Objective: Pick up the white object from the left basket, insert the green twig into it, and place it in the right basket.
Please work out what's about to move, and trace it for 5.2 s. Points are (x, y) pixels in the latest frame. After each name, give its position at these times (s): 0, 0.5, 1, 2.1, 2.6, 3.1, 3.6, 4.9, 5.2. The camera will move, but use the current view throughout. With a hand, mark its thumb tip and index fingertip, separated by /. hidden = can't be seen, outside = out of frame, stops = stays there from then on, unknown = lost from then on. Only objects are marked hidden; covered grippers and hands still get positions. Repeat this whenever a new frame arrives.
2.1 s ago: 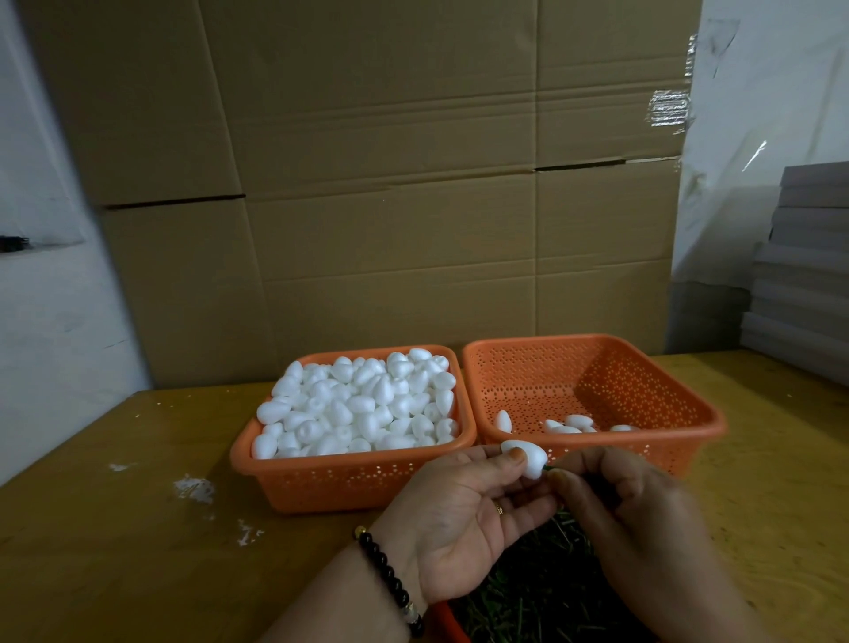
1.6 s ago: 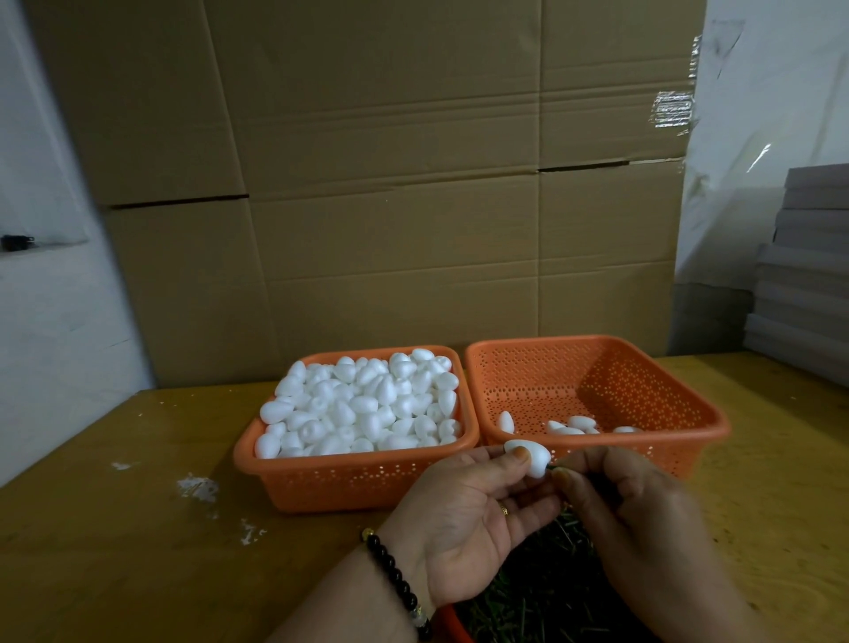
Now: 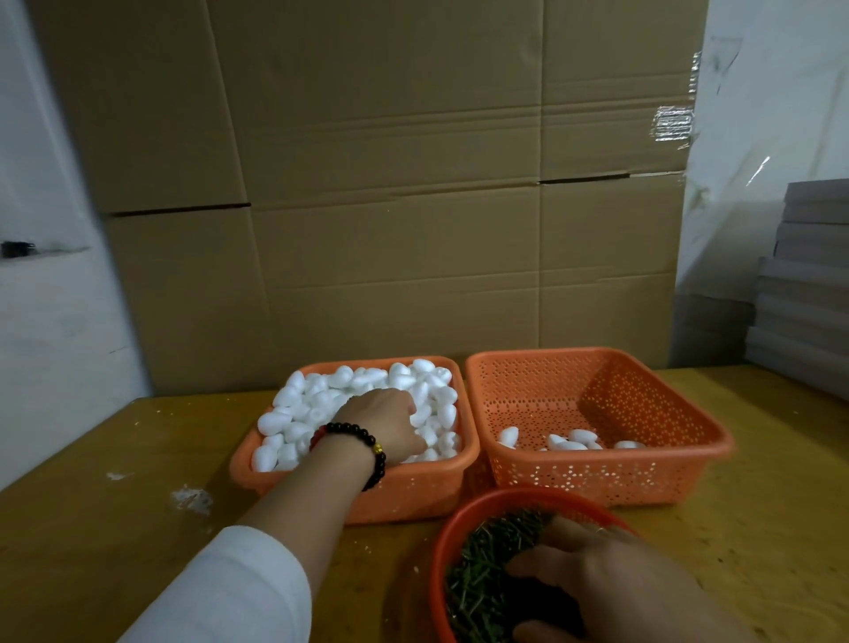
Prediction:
white foam bud: hidden hidden (425, 412) (503, 434) (513, 440) (522, 451) (531, 455) (545, 463) (544, 462)
green twig: hidden hidden hidden hidden (538, 515) (567, 473) (563, 464) (570, 475) (570, 474)
left hand: (424, 433)/(418, 415) (435, 433)/(433, 416) (426, 408)/(437, 401) (513, 429)/(504, 429) (515, 417)/(534, 447) (521, 443)/(537, 434) (533, 470)/(547, 433) (553, 473)/(553, 448) (552, 472)/(552, 448)
right hand: (500, 625)/(478, 528) (505, 603)/(479, 541) outside/(475, 603) (513, 623)/(526, 591) (534, 529)/(543, 518) (580, 489)/(570, 461) (584, 491)/(573, 459) (572, 493)/(570, 478) (561, 495)/(567, 477)

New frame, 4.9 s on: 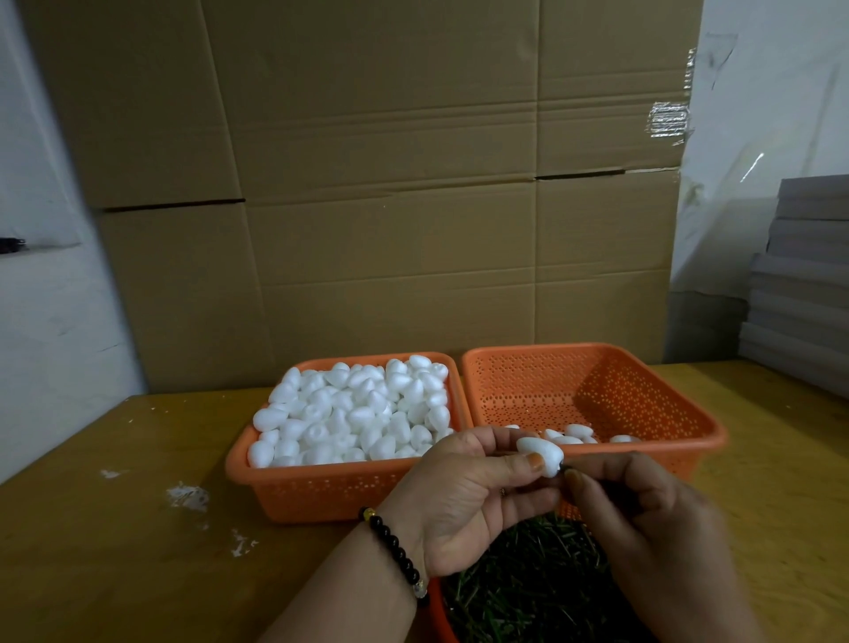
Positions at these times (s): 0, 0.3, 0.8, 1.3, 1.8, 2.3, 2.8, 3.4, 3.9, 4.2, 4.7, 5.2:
white foam bud: (541, 456) (541, 456) (527, 434) (500, 393) hidden hidden hidden hidden hidden hidden hidden hidden
green twig: (566, 468) (566, 467) (548, 452) (513, 415) hidden hidden hidden hidden hidden hidden hidden hidden
white foam bud: hidden hidden hidden hidden hidden hidden (442, 410) (492, 413) (498, 414) (511, 429) (533, 451) (536, 454)
left hand: (549, 466)/(549, 442) (548, 466)/(548, 442) (528, 452)/(537, 417) (499, 392)/(486, 381) (408, 396)/(431, 382) (406, 426)/(406, 399) (444, 409)/(464, 387) (485, 400)/(503, 391) (495, 418)/(522, 415) (512, 414)/(530, 429) (541, 435)/(555, 448) (545, 440)/(555, 451)
right hand: (569, 486)/(566, 471) (557, 488)/(563, 470) (562, 500)/(573, 489) (530, 558)/(537, 541) (509, 599)/(479, 527) unknown

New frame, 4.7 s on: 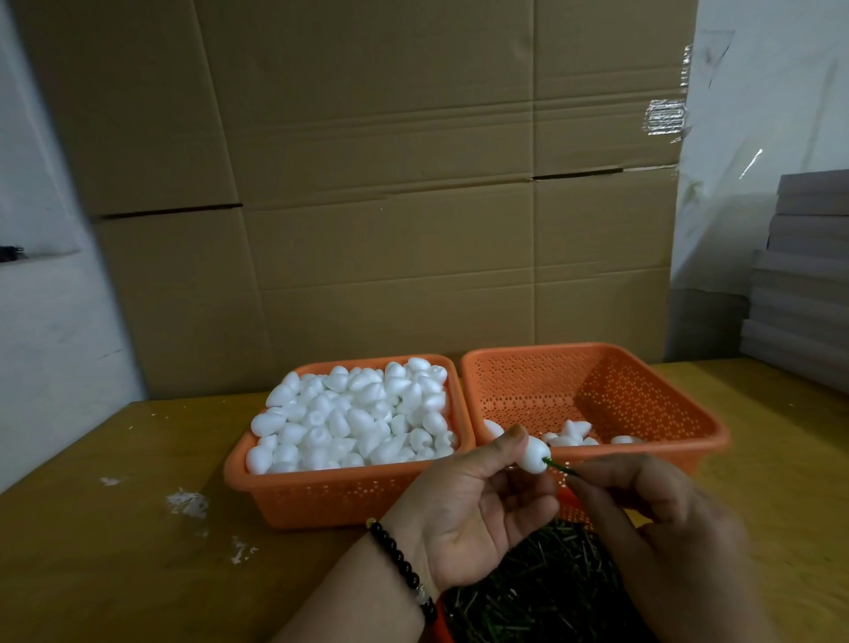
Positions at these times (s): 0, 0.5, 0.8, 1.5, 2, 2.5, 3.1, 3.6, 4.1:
white foam bud: (532, 455) (535, 458) (541, 464) (544, 468) (543, 469) (542, 469) (533, 454) (514, 425) hidden
green twig: (560, 467) (560, 472) (562, 477) (560, 480) (558, 481) (559, 483) (553, 448) (528, 403) hidden
left hand: (539, 438)/(554, 452) (543, 443)/(554, 454) (547, 445)/(561, 460) (551, 450)/(560, 465) (548, 451)/(551, 463) (550, 457)/(552, 464) (538, 467)/(548, 432) (515, 433)/(509, 426) (501, 428)/(502, 400)
right hand: (573, 494)/(573, 478) (570, 493)/(572, 482) (568, 496)/(570, 487) (559, 503)/(563, 497) (561, 502)/(562, 496) (556, 512)/(561, 476) (571, 511)/(580, 474) (557, 529)/(573, 494) (551, 535)/(553, 502)

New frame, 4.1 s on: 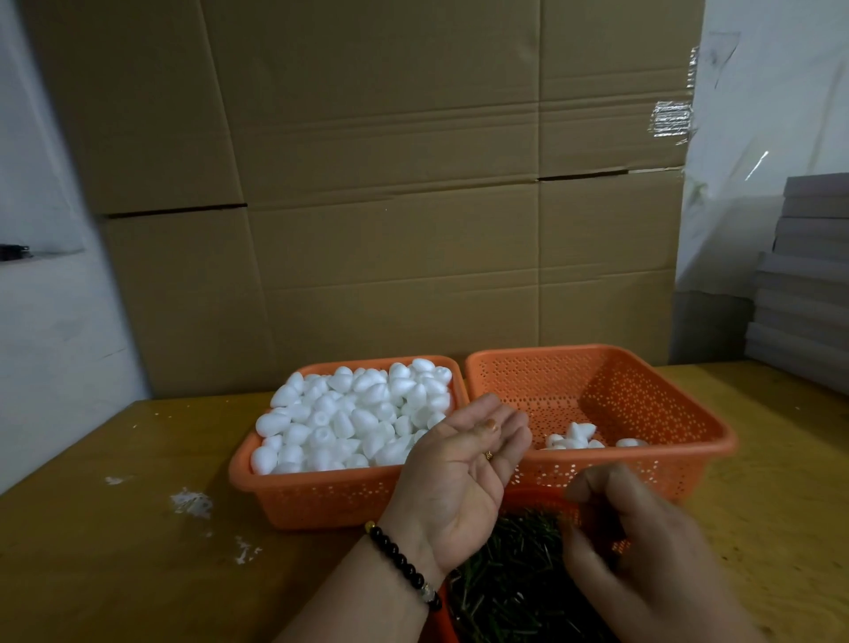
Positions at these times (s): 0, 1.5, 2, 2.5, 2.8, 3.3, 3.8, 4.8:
white foam bud: hidden hidden hidden hidden (506, 468) (504, 447) (498, 455) (509, 462)

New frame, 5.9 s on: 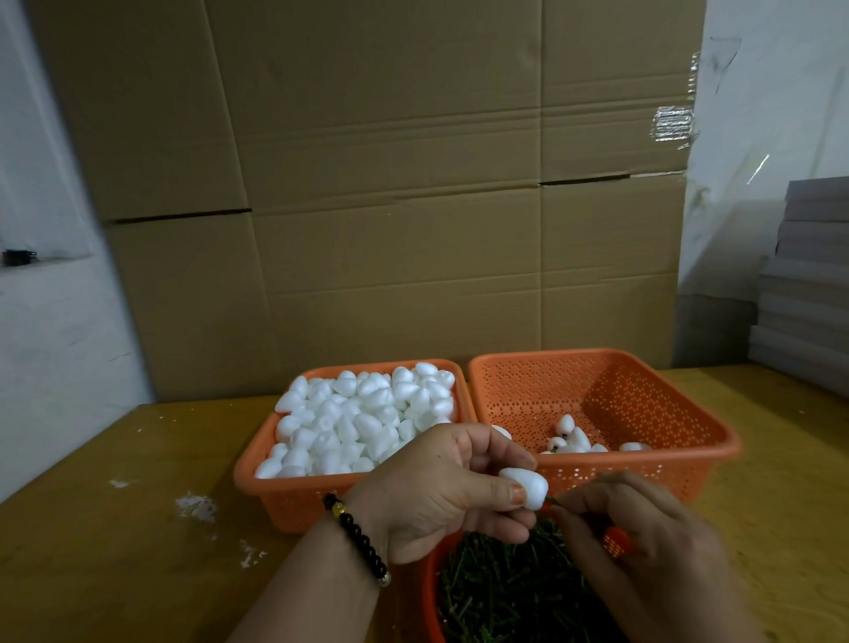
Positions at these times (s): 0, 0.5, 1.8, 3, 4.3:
white foam bud: (525, 488) (523, 488) (559, 486) (494, 431) hidden
green twig: (553, 501) (550, 502) (578, 484) hidden hidden
left hand: (528, 496)/(535, 469) (526, 494)/(534, 469) (557, 470)/(564, 477) (495, 428)/(495, 416) (379, 416)/(383, 393)
right hand: (556, 509)/(559, 510) (554, 519)/(559, 519) (541, 521)/(560, 484) (541, 543)/(551, 497) (521, 590)/(519, 563)

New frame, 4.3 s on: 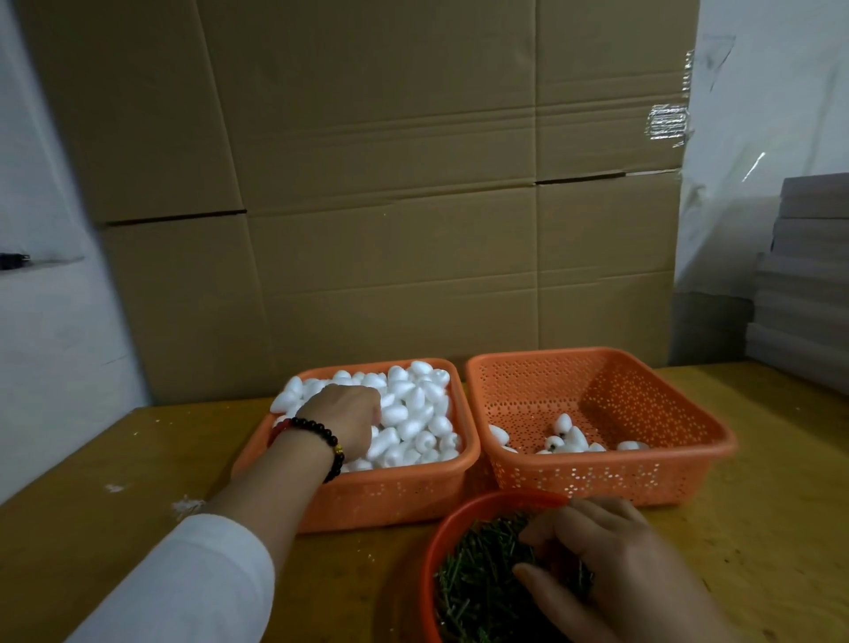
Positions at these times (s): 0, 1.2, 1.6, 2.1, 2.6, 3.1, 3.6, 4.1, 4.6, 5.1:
white foam bud: hidden (475, 427) (476, 413) (475, 417) (474, 418) (473, 418) (482, 430) (491, 433) (494, 441) (500, 445)
green twig: hidden hidden hidden hidden hidden hidden hidden hidden (614, 490) (571, 465)
left hand: (376, 417)/(380, 394) (474, 432)/(478, 404) (474, 427)/(501, 380) (480, 433)/(494, 408) (478, 428)/(491, 398) (490, 434)/(496, 406) (486, 433)/(503, 418) (489, 426)/(521, 432) (495, 436)/(521, 437) (500, 443)/(521, 439)
right hand: (518, 591)/(516, 564) (515, 601)/(517, 578) (527, 639)/(494, 564) (505, 602)/(476, 548) (504, 599)/(472, 559) outside/(525, 606) outside/(545, 614) (608, 472)/(599, 485) (603, 456)/(614, 489) (587, 494)/(559, 474)

